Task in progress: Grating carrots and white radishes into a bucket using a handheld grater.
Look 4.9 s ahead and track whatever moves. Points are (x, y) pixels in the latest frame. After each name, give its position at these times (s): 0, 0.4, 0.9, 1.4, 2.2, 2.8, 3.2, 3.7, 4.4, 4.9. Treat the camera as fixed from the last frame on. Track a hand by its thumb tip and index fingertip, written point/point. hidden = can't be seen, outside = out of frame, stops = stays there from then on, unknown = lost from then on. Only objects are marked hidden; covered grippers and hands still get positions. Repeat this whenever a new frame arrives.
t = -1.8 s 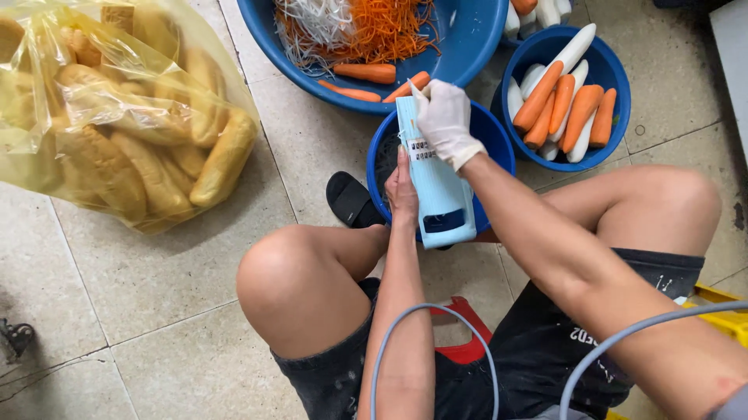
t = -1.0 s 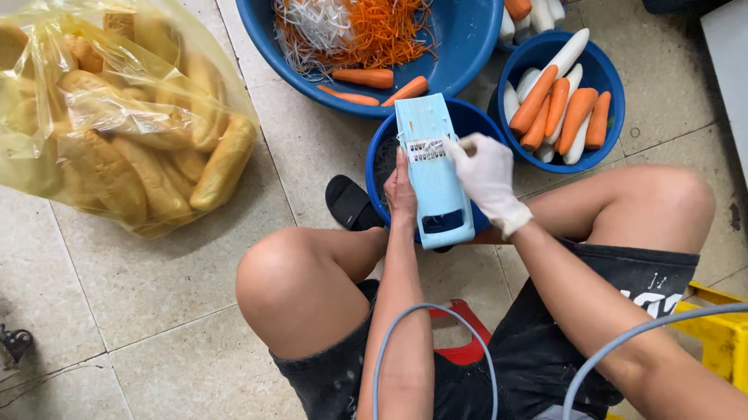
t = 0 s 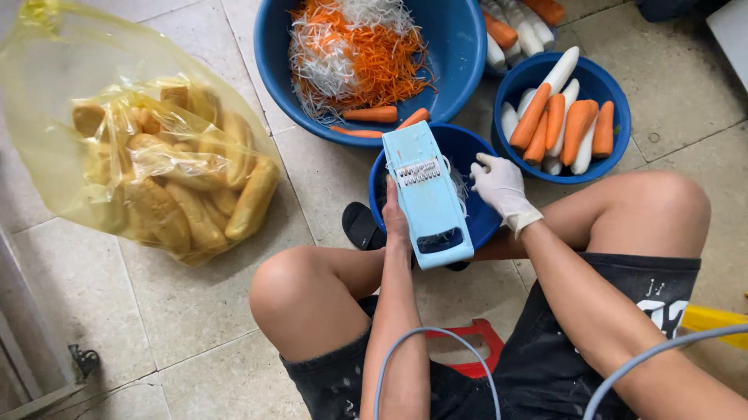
light blue handheld grater: (425, 196) (436, 195) (438, 174) (481, 66) (452, 66) (475, 52) (476, 43) stops
left hand: (388, 178)/(414, 166) (400, 176)/(421, 170) (392, 169)/(422, 150) (410, 181)/(417, 195) (406, 175)/(415, 189) (433, 42)/(418, 36) (444, 21)/(427, 10) (427, 17)/(417, 10) (434, 20)/(429, 17) (431, 21)/(420, 10)
right hand: (473, 166)/(476, 157) (460, 177)/(465, 171) (457, 199)/(447, 180) (485, 77)/(470, 69) (472, 56)/(478, 66) (496, 48)/(506, 30) (492, 37)/(502, 25) (493, 37)/(503, 29) stops

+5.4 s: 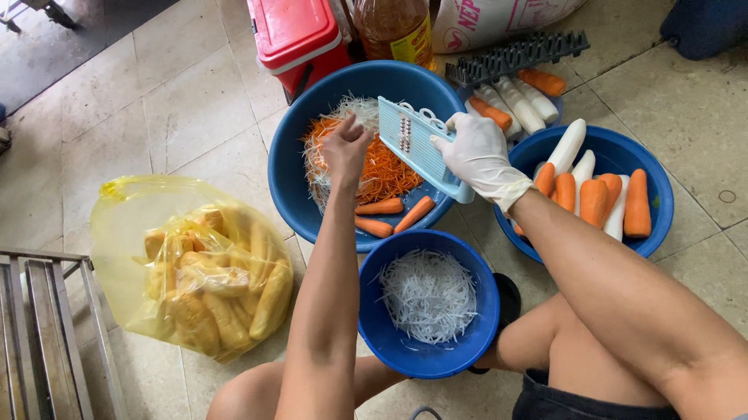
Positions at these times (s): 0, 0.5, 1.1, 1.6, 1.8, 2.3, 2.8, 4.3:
left hand: (371, 130)/(353, 114) (393, 135)/(388, 130) (399, 139)/(397, 133) (400, 140)/(398, 132) (382, 131)/(383, 124) (403, 143)/(400, 139) (398, 139)/(395, 129) (394, 142)/(382, 124)

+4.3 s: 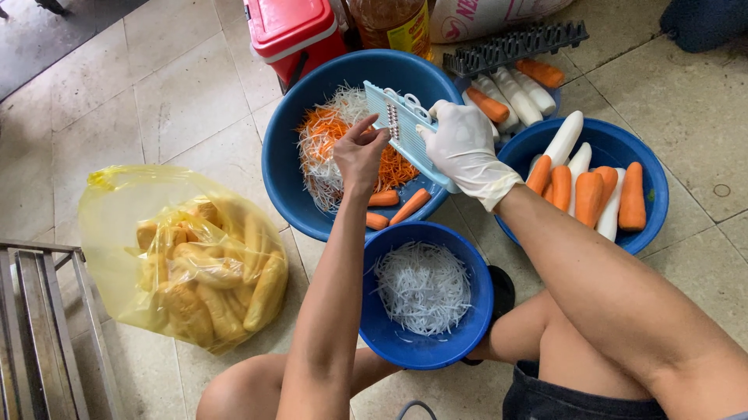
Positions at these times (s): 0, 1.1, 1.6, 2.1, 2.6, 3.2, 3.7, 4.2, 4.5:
light blue handheld grater: (410, 135) (338, 224) (392, 282) (345, 282) (403, 292) (419, 289) (422, 285) (417, 285) (414, 283)
thick peeled carrot: (383, 198) (383, 198) (383, 198) (387, 199) (402, 178) (425, 316) (388, 316) (381, 286) (385, 325)
left hand: (387, 133)/(375, 115) (324, 235)/(342, 226) (373, 292)/(388, 285) (327, 297)/(346, 283) (374, 297)/(395, 292) (380, 280)/(401, 282) (386, 273)/(412, 271) stops
right hand: (416, 128)/(432, 119) (381, 227)/(391, 226) (415, 199)/(415, 189) (404, 212)/(410, 198) (408, 182)/(419, 146) (410, 301)/(423, 282) (402, 321)/(410, 283) (394, 298)/(403, 260) (405, 341)/(408, 301)

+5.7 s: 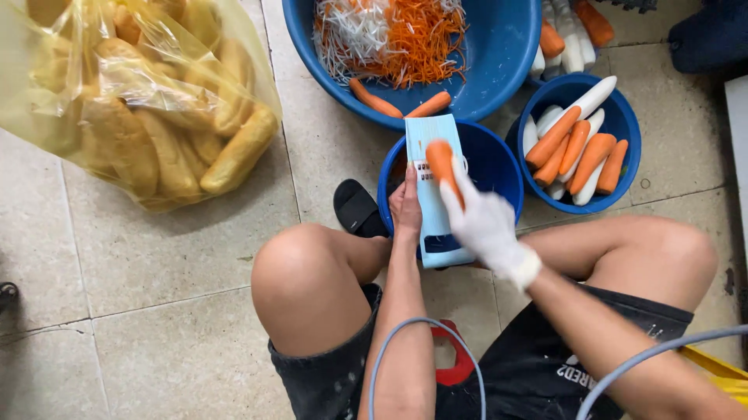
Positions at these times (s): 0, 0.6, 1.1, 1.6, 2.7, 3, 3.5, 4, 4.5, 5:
thick peeled carrot: (444, 170) (436, 192) (427, 133) (430, 103) (451, 190) (438, 105) (440, 102) (444, 135) (448, 148) (454, 173)
right hand: (444, 192)/(455, 158) (434, 217)/(446, 183) (425, 151)/(439, 120) (430, 128)/(444, 99) (453, 209)/(461, 175) (438, 126)/(448, 100) (439, 115)/(447, 93) (444, 147)/(448, 119) (449, 162)/(453, 142) (456, 194)/(458, 169)

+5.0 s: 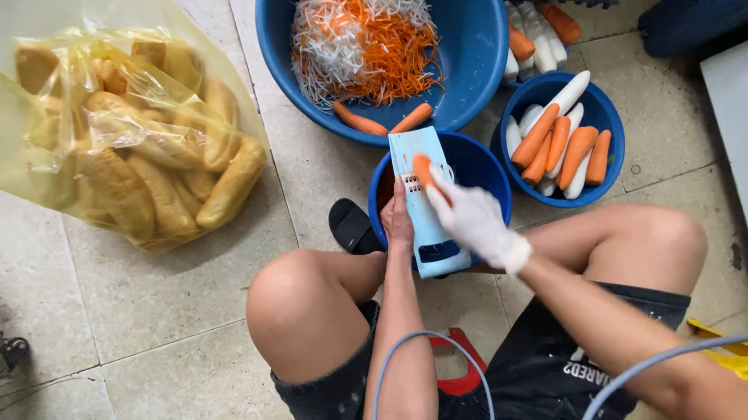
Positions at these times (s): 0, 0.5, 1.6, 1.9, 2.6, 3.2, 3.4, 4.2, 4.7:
thick peeled carrot: (428, 178) (433, 190) (461, 184) (451, 216) (438, 212) (432, 216) (421, 163) (433, 196) (419, 155)
right hand: (431, 198)/(432, 175) (437, 206)/(434, 183) (449, 190)/(454, 182) (456, 230)/(464, 218) (436, 225)/(439, 199) (435, 236)/(435, 206) (422, 180)/(423, 153) (440, 214)/(438, 191) (423, 163)/(421, 142)

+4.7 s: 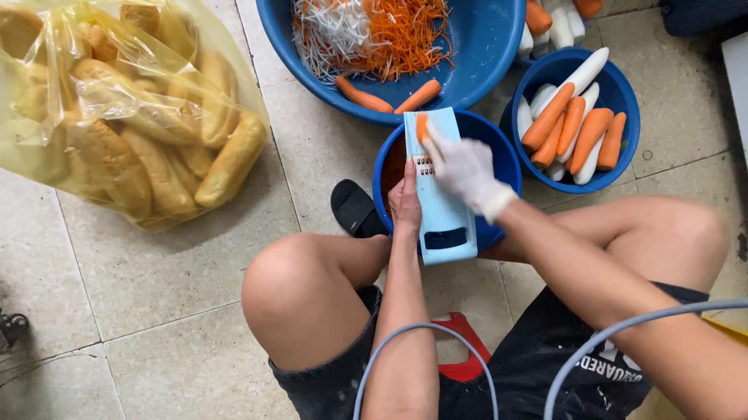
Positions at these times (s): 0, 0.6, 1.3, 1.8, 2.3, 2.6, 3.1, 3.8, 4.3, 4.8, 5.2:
thick peeled carrot: (423, 131) (419, 117) (431, 173) (431, 150) (429, 124) (438, 207) (454, 195) (445, 203) (446, 204) (438, 182) (456, 180)
right hand: (427, 139)/(426, 118) (423, 123)/(423, 106) (435, 186)/(430, 170) (431, 156)/(433, 154) (430, 127)/(436, 136) (439, 203)/(446, 203) (449, 195)/(462, 192) (450, 206)/(454, 203) (450, 204)/(453, 203) (440, 186)/(445, 190) (450, 190)/(465, 184)

